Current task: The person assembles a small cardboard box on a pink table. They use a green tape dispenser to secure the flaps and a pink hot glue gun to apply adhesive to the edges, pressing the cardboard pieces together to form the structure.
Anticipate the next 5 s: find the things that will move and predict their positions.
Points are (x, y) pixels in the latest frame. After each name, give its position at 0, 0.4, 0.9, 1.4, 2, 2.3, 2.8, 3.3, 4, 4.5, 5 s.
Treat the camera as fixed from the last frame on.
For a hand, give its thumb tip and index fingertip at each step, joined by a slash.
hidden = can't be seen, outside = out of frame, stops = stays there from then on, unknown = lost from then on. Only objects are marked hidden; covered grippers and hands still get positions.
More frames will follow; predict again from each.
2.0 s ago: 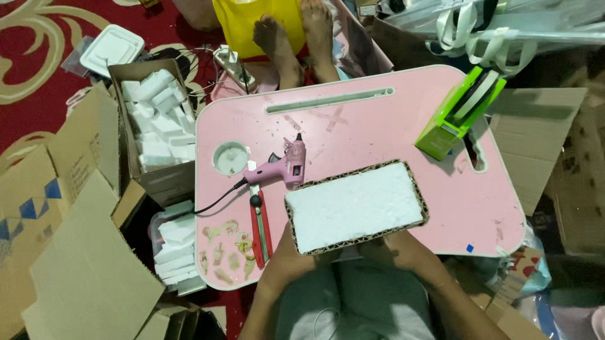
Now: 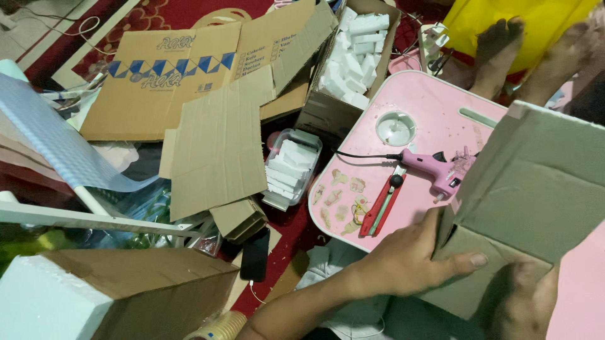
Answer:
small cardboard box: (515, 212) (536, 202) (590, 219) (604, 266) outside outside outside outside (587, 227) (586, 224) (578, 220)
left hand: (479, 258)/(454, 206) (513, 247)/(483, 184) (534, 263)/(515, 213) (567, 306)/(553, 254) (566, 250)/(532, 214) outside outside (575, 321)/(565, 306) (527, 313)/(523, 286) (512, 313)/(514, 282) (523, 311)/(521, 304)
right hand: (524, 260)/(569, 234) (523, 282)/(561, 247) (515, 292)/(570, 285) (584, 332)/outside outside outside outside outside (527, 311)/(600, 309) (533, 309)/(585, 315) (535, 310)/(565, 313)

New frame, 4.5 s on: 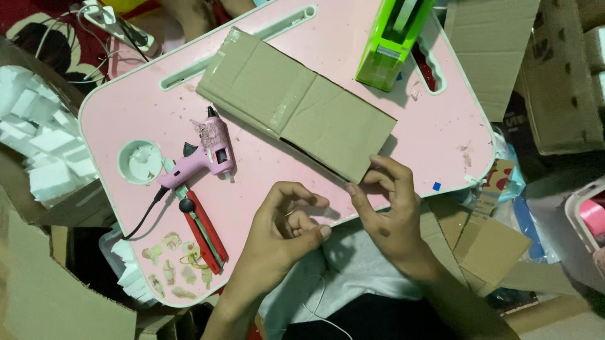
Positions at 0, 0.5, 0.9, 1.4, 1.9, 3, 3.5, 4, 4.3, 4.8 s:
small cardboard box: (295, 106) (292, 104) (293, 103) (289, 101) (286, 98) (280, 106) (287, 105) (282, 101) stops
pink hot glue gun: (208, 151) (208, 151) (208, 151) (208, 151) (208, 151) (192, 147) (272, 224) (291, 216) stops
strip of clear tape: (371, 118) (365, 122) hidden hidden hidden (382, 183) (378, 175) (373, 163) stops
left hand: (328, 228)/(309, 201) (335, 214)/(336, 202) (332, 211)/(333, 207) (326, 202)/(326, 200) (315, 201)/(319, 200) (180, 168)/(173, 145) (258, 211)/(257, 206) (278, 192)/(273, 199) (274, 190)/(268, 202) (271, 189)/(265, 204)
right hand: (351, 188)/(374, 157) (353, 187)/(363, 172) (350, 188)/(359, 175) (350, 189)/(355, 172) (345, 188)/(349, 173) (386, 213)/(385, 203) (336, 203)/(344, 193) (329, 190)/(337, 179) stops

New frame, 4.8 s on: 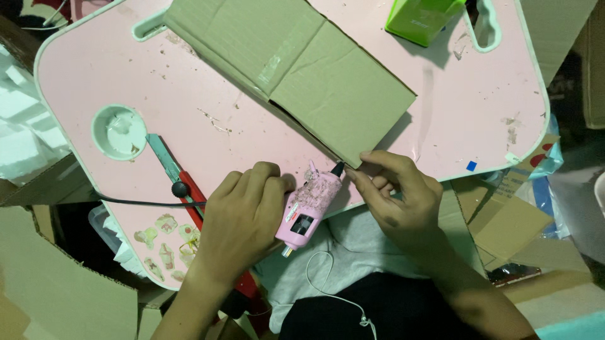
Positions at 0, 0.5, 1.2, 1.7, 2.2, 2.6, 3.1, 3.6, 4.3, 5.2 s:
pink hot glue gun: (306, 206) (303, 203) (244, 161) (241, 161) (279, 189) (267, 176) (288, 194) (286, 190) (297, 206) (292, 197)
left hand: (284, 175)/(276, 193) (284, 178)/(276, 190) (217, 157)/(217, 144) (223, 179)/(222, 144) (256, 172)/(265, 163) (239, 162)/(246, 160) (268, 183)/(267, 173) (262, 178)/(261, 172) (285, 176)/(268, 191) (265, 171)/(266, 177)
right hand: (348, 174)/(365, 158) (349, 176)/(364, 157) (356, 169)/(363, 157) (354, 169)/(355, 159) (351, 172)/(354, 160) (351, 170)/(355, 159) (351, 168)/(355, 157) (348, 169)/(354, 158) (352, 171)/(355, 158) (354, 167)/(344, 147)

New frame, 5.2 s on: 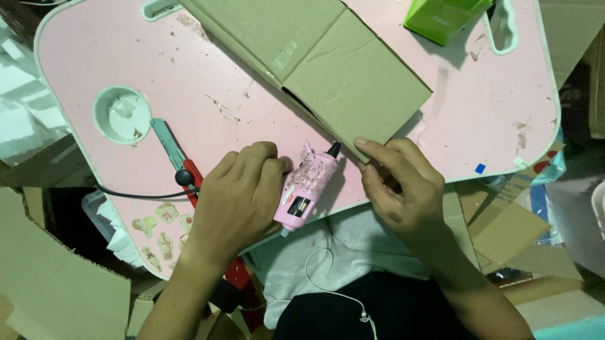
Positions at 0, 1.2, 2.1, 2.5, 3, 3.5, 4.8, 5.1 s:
small cardboard box: (310, 50) (308, 50) (309, 49) (304, 47) (307, 44) (316, 44) (334, 31) (337, 51)
pink hot glue gun: (305, 189) (126, 83) (132, 71) (121, 72) stops
left hand: (278, 162)/(278, 168) (122, 151)/(85, 121) (123, 133)/(120, 122) (220, 147)/(192, 127) (307, 130)/(330, 106) (337, 120)/(348, 108) (367, 101)/(374, 90) (379, 116)/(382, 108)
right hand: (366, 162)/(359, 141) (366, 165)/(357, 141) (367, 164)/(361, 140) (368, 170)/(364, 144) (364, 164)/(356, 144) (470, 67)/(475, 37) (556, 150)/(545, 136) (507, 128)/(516, 107)

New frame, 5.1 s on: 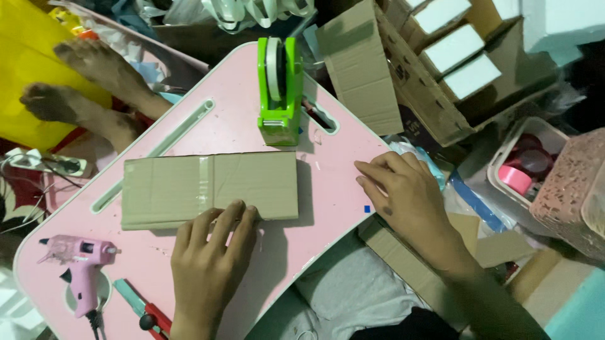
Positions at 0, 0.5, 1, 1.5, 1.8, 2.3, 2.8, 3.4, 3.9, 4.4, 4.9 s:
small cardboard box: (210, 190) (197, 193) (197, 193) (199, 195) (199, 195) (199, 195) (207, 206) (220, 200) (216, 202) (218, 205) (207, 212)
strip of clear tape: hidden hidden hidden (289, 198) (281, 215) (279, 224) (281, 235) (287, 239) (285, 234) (282, 234) (277, 234)
left hand: (250, 217)/(249, 212) (229, 225)/(234, 213) (227, 224)/(230, 214) (248, 244)/(238, 218) (279, 256)/(277, 243) (279, 273)/(284, 265) (274, 273)/(280, 263) (278, 264)/(286, 263) (277, 255)/(284, 254) (276, 250)/(282, 245) (275, 262)/(284, 265)
right hand: (359, 179)/(356, 164) (302, 154)/(309, 155) (304, 166)/(307, 168) (290, 212)/(287, 180) (277, 222)/(276, 185) (290, 200)/(300, 160) (301, 237)/(290, 162) (299, 249)/(294, 160) (291, 249)/(287, 173) (290, 250)/(290, 181) (287, 250)/(291, 178)

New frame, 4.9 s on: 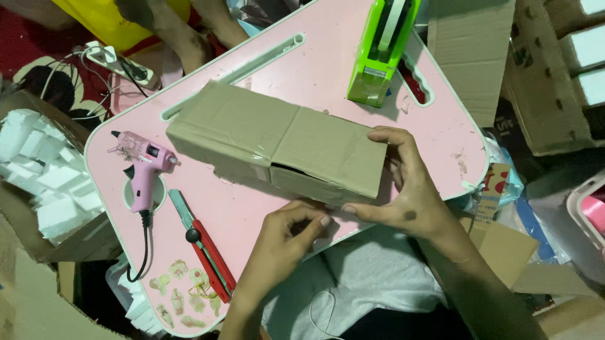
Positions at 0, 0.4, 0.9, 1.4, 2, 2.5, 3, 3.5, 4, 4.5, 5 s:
small cardboard box: (282, 146) (278, 156) (272, 173) (291, 132) (271, 135) (268, 131) (269, 129) (274, 128) (272, 142) (298, 112) (300, 102)
strip of clear tape: (336, 192) (338, 197) (341, 200) (342, 162) (331, 163) (329, 159) hidden hidden hidden hidden hidden
left hand: (328, 218)/(334, 224) (330, 216)/(331, 226) (334, 224)/(307, 230) (330, 183)/(327, 184) (318, 181)/(301, 197) (318, 178)/(309, 173) (313, 182)/(307, 180) (315, 182)/(284, 194) (320, 194)/(307, 180) (314, 183)/(310, 158) (319, 140)/(346, 70)
right hand: (348, 210)/(372, 137) (348, 221)/(367, 153) (359, 225)/(366, 159) (341, 208)/(380, 142) (332, 210)/(356, 140) (371, 137)/(352, 114) (356, 179)/(350, 114) (382, 136)/(352, 119) (361, 159)/(357, 127) (367, 154)/(386, 123) (369, 154)/(386, 121)

